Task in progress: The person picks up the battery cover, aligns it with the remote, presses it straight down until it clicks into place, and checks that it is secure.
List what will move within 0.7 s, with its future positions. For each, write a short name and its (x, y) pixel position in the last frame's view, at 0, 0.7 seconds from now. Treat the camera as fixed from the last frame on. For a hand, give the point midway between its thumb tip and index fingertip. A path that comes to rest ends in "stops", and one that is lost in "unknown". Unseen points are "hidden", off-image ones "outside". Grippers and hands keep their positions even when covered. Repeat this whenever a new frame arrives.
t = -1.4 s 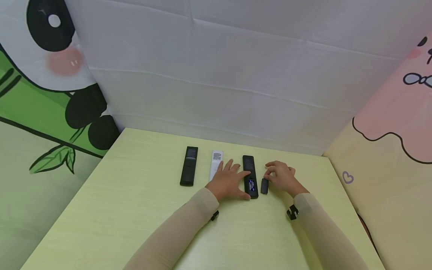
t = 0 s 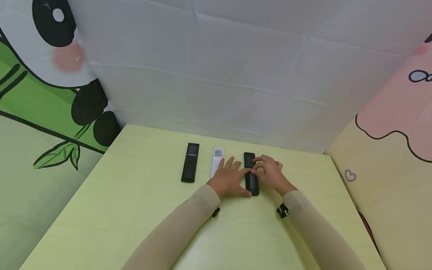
small black battery cover: (254, 181) (249, 189)

